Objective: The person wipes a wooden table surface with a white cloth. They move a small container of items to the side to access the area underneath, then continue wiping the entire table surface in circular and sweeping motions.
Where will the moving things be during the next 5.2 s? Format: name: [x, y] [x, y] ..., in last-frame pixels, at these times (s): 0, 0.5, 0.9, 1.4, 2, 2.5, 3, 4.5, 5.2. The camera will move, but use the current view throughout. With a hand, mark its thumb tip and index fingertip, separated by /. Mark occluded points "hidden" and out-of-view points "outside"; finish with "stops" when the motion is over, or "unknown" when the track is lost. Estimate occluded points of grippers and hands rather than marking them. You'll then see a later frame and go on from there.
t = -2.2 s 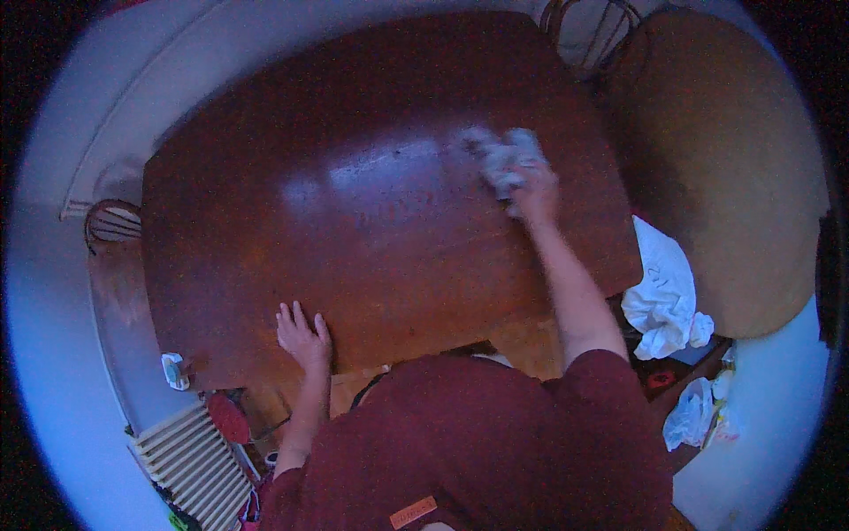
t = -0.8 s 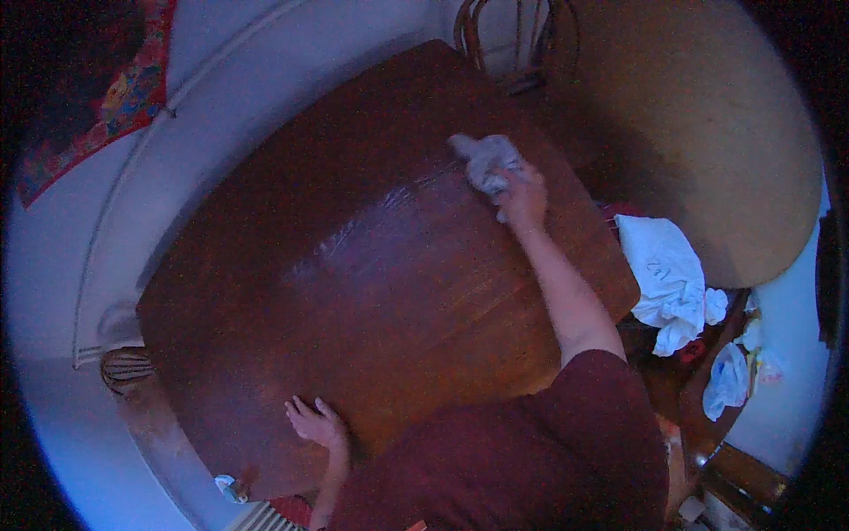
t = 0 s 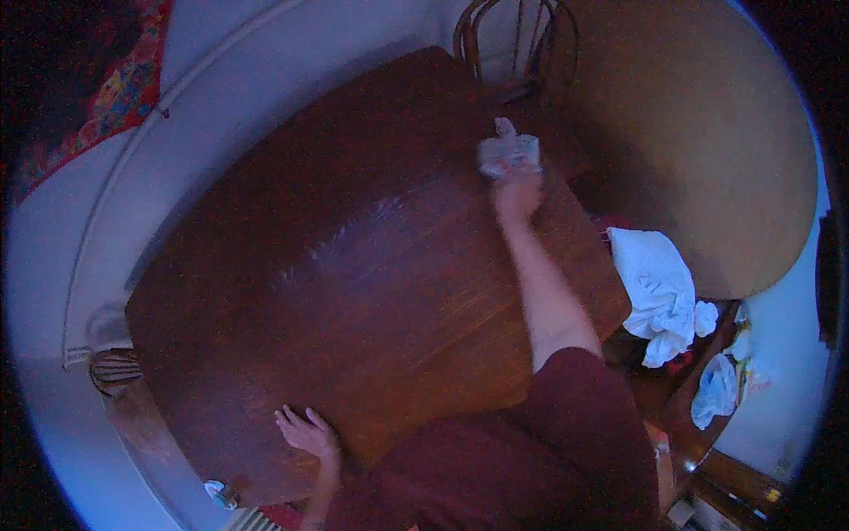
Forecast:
white wiping cloth: [509, 153] [495, 146] [339, 236] [427, 160] [444, 165] [489, 165] [324, 279] [517, 206] [448, 270]
left hand: [307, 411]/[284, 408] [309, 411]/[285, 407] [310, 409]/[286, 405] [308, 408]/[284, 404] [312, 404]/[287, 400] [313, 403]/[288, 400] [311, 403]/[286, 401] [310, 453]/[295, 446] [372, 512]/[366, 509]
right hand: [495, 170]/[502, 163] [500, 157]/[503, 147] [360, 255]/[361, 236] [415, 173]/[419, 169] [436, 189]/[434, 174] [497, 186]/[493, 167] [350, 283]/[347, 271] [531, 229]/[522, 207] [459, 298]/[445, 281]

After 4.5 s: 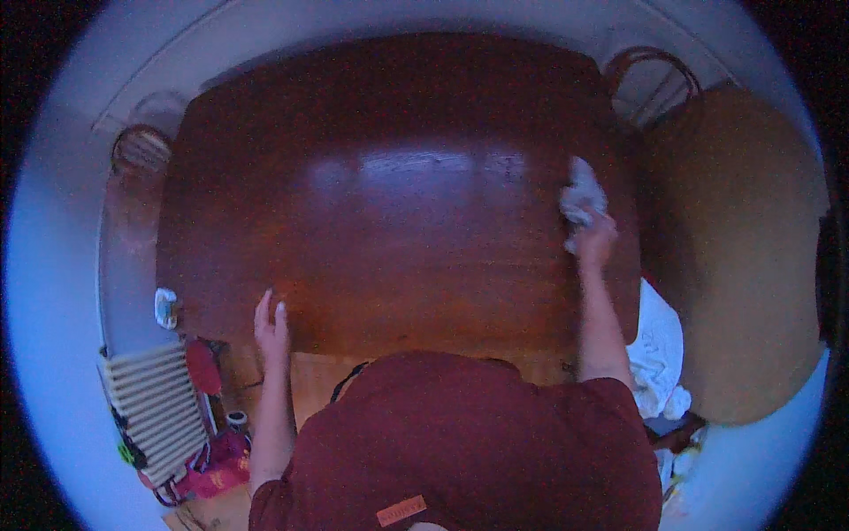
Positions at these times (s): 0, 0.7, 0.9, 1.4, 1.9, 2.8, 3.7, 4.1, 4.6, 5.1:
white wiping cloth: [582, 200] [506, 210] [424, 211] [486, 235] [333, 223] [455, 205] [409, 189] [392, 159] [285, 174] [349, 142]
left hand: [280, 306]/[269, 293] [291, 406]/[287, 402] [280, 420]/[277, 417] [258, 391]/[260, 390] [223, 351]/[226, 347] [217, 320]/[218, 314] [237, 277]/[225, 260] [237, 280]/[224, 261] stops
right hand: [584, 225]/[586, 203] [497, 241]/[495, 219] [396, 245]/[393, 226] [465, 257]/[474, 239] [352, 250]/[335, 232] [434, 229]/[439, 211] [369, 201]/[382, 196] [384, 177]/[394, 171] [290, 194]/[290, 183] [324, 165]/[332, 156]

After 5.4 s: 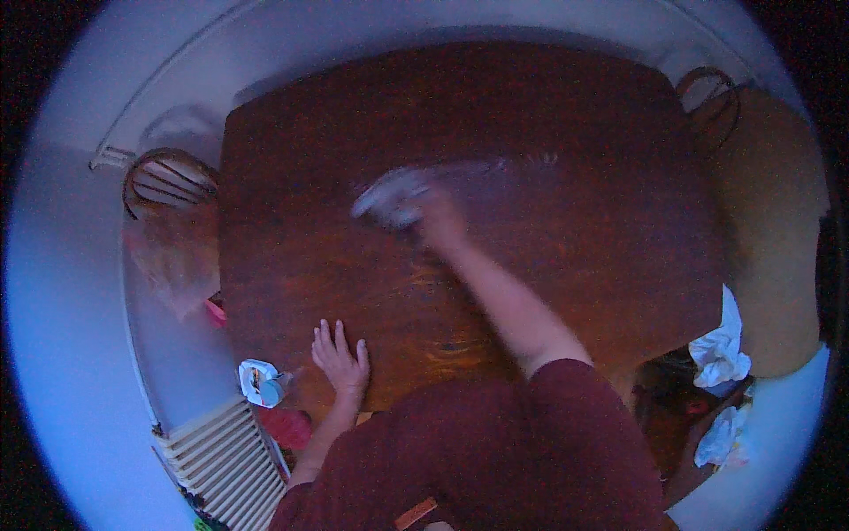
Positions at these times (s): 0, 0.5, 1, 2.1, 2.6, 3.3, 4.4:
white wiping cloth: [393, 196] [415, 188] [460, 197] [369, 253] [368, 257] [388, 264] [404, 236]
right hand: [413, 212]/[415, 203] [419, 224]/[413, 206] [522, 167]/[531, 152] [382, 278]/[374, 246] [519, 231]/[528, 209] stops

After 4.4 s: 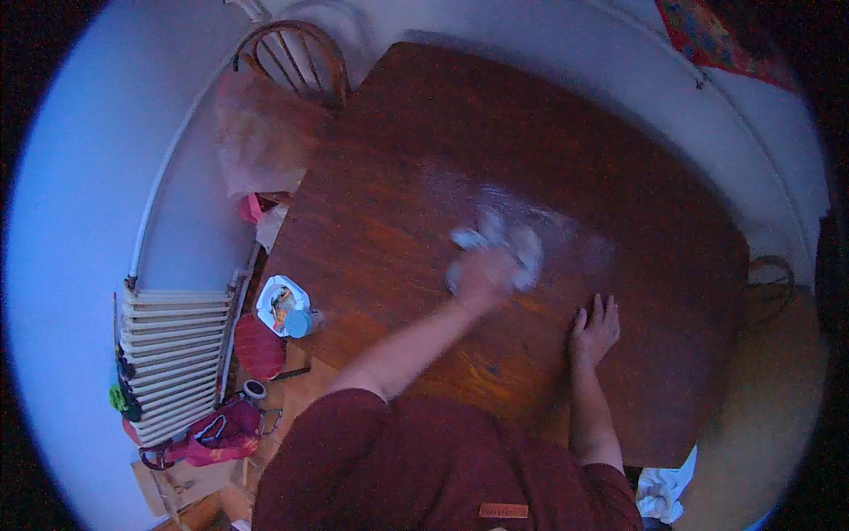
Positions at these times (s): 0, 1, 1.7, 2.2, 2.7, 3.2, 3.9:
white wiping cloth: [499, 254] [508, 313] [452, 252] [482, 246] [375, 177] [350, 161] [355, 159]
left hand: [491, 275]/[495, 267] [505, 351]/[529, 331] [450, 266]/[452, 260] [477, 258]/[480, 249] [394, 196]/[392, 179] [365, 178]/[365, 165] [366, 170]/[364, 157]

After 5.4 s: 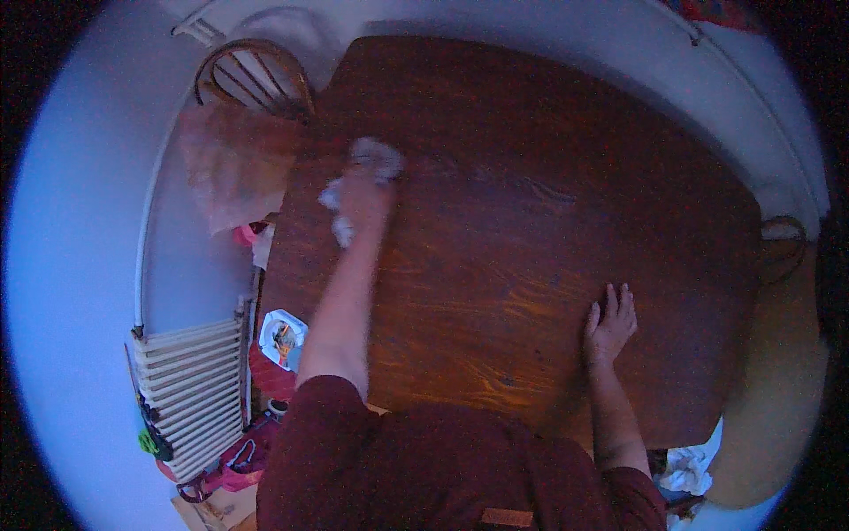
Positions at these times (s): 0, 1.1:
white wiping cloth: [363, 178] [498, 195]
left hand: [385, 186]/[377, 169] [488, 214]/[493, 197]

